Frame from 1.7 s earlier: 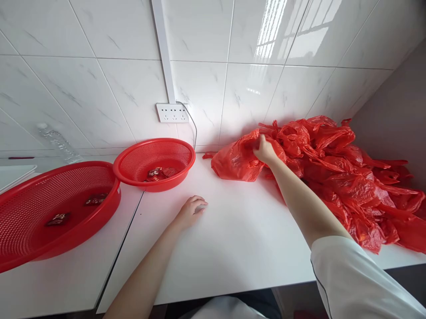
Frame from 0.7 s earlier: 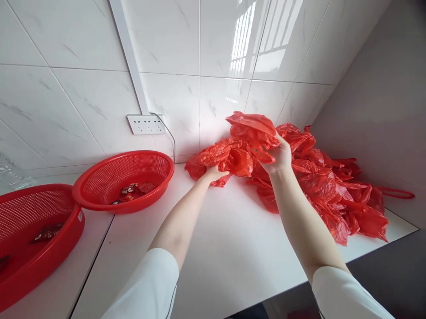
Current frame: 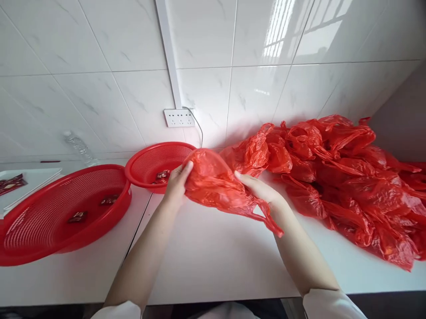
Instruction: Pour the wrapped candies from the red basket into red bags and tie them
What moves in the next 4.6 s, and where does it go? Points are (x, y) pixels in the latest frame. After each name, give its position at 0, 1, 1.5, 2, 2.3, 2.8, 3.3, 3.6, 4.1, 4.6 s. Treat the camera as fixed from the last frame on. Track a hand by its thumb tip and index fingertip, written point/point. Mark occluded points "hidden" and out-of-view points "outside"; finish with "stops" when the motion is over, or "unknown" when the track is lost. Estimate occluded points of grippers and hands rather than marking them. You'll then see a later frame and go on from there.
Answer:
red perforated plastic basket: (160, 166) (160, 166) (160, 166) (160, 166) (160, 166) (160, 166) (166, 169) (174, 163) (210, 147) hidden
red plastic bag: (218, 186) (218, 234) (233, 241) (221, 217) (216, 212) (181, 218) (156, 234) (181, 227) (207, 210) (210, 214)
left hand: (194, 165)/(197, 163) (185, 203)/(182, 201) (220, 239)/(229, 248) (204, 229)/(200, 216) (203, 229)/(202, 210) (175, 204)/(164, 194) (122, 237)/(88, 242) (144, 231)/(146, 225) (174, 193)/(180, 197) (178, 193)/(183, 195)
right hand: (236, 176)/(226, 183) (232, 219)/(234, 225) (231, 225)/(234, 226) (254, 215)/(253, 216) (223, 225)/(211, 215) (196, 172)/(194, 177) (193, 170)/(192, 174) (204, 165)/(202, 165) (251, 163)/(247, 164) unknown

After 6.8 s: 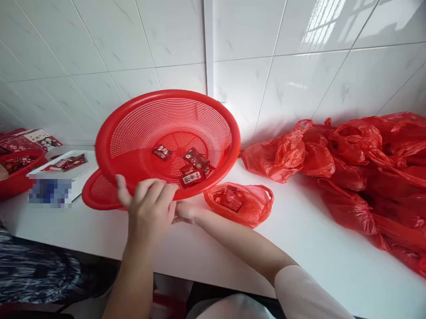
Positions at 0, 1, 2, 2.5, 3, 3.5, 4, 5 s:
red perforated plastic basket: (106, 191) (149, 171) stops
red perforated plastic basket: (168, 146) (206, 156) (208, 152) stops
red plastic bag: (238, 203) (238, 203) (247, 192) (245, 195) (244, 194) (249, 192) (252, 187) outside
left hand: (171, 193)/(176, 191) (201, 178)/(205, 169) (254, 170)/(251, 158) (250, 162)/(248, 173) (242, 182)/(250, 177) (236, 165)/(237, 168) (223, 182)/(220, 178) (224, 174)/(218, 170)
right hand: (162, 211)/(160, 208) (248, 257)/(237, 256) (257, 157)/(250, 157) (251, 167)/(246, 163) (259, 176)/(250, 170) (251, 166)/(245, 166) (282, 173)/(275, 172) outside/(413, 142)

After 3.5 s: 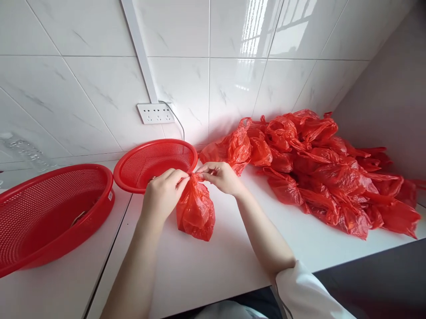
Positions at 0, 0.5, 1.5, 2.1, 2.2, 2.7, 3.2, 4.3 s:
red plastic bag: (196, 209) (205, 198) (326, 145) (330, 147) stops
red plastic bag: hidden hidden hidden (238, 144) (237, 143) (188, 191) (205, 193) (201, 217)
left hand: (184, 179)/(187, 180) (176, 198)/(174, 193) (175, 190)/(171, 184) (178, 191)/(176, 187) (182, 182)/(180, 179) (182, 178)/(184, 155) (187, 194)/(203, 179) (189, 226)/(202, 221)
right hand: (200, 176)/(196, 177) (233, 175)/(228, 175) (321, 132)/(312, 136) (237, 150)/(236, 148) (237, 146)/(235, 144) (211, 196)/(211, 201) (217, 171)/(215, 165) (219, 230)/(209, 204)

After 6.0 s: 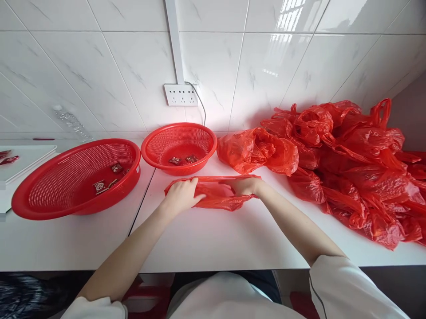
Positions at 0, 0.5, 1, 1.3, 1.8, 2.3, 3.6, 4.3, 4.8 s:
red perforated plastic basket: (79, 178) (79, 178) (79, 178) (79, 178) (79, 178) (79, 178) hidden (152, 134) (153, 147)
red perforated plastic basket: (179, 148) (179, 148) (178, 149) (182, 138) (201, 139) (200, 162) (112, 174) (43, 188) (43, 188)
red plastic bag: (216, 193) (210, 191) (199, 191) (200, 198) (207, 207) (211, 210) (207, 192) stops
left hand: (202, 195)/(196, 186) (196, 198)/(203, 183) (173, 194)/(169, 195) (164, 195)/(166, 203) (167, 187)/(166, 193) (170, 177)/(172, 179) unknown
right hand: (235, 198)/(225, 191) (219, 189)/(211, 183) (207, 145)/(209, 150) (216, 144)/(216, 146) (253, 163)/(249, 159) (265, 187)/(265, 182) (153, 169)/(152, 168) (185, 264)/(172, 262) (247, 210)/(241, 218)

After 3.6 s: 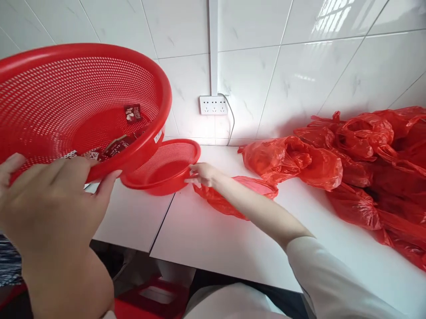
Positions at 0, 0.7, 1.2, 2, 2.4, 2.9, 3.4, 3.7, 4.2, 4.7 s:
red perforated plastic basket: hidden (191, 136) (188, 148) stops
red perforated plastic basket: (162, 167) (123, 171) stops
red plastic bag: (240, 195) (240, 195) (240, 195) (252, 175) (260, 185) (248, 185) (251, 190) (254, 192) (251, 177) (235, 193)
right hand: (188, 167)/(187, 166) (215, 255)/(203, 251) (278, 217)/(270, 225) (291, 128)/(286, 129) (252, 148)/(241, 148) (264, 172)/(260, 171) (252, 159)/(240, 154) (259, 163)/(255, 161) (296, 166)/(292, 166) (241, 210)/(239, 192)

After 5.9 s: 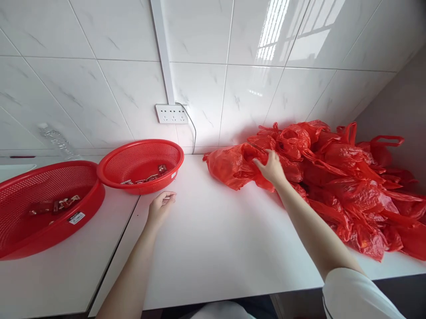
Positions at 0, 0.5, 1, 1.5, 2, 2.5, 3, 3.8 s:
red plastic bag: (258, 167) (244, 155) (241, 171) (235, 163) (200, 211) (197, 244) (196, 239) (196, 232)
bundle of empty red plastic bags: (228, 166) (228, 166) (219, 162) (222, 161) (228, 160) stops
left hand: (176, 196)/(176, 195) (190, 198)/(187, 188) (241, 180)/(237, 160) unknown
right hand: (255, 160)/(265, 151) (257, 149)/(252, 144) (240, 155)/(239, 157) (265, 171)/(271, 172) (237, 211)/(240, 211) (204, 218)/(195, 215) (221, 210)/(217, 214) (222, 219)/(222, 215)

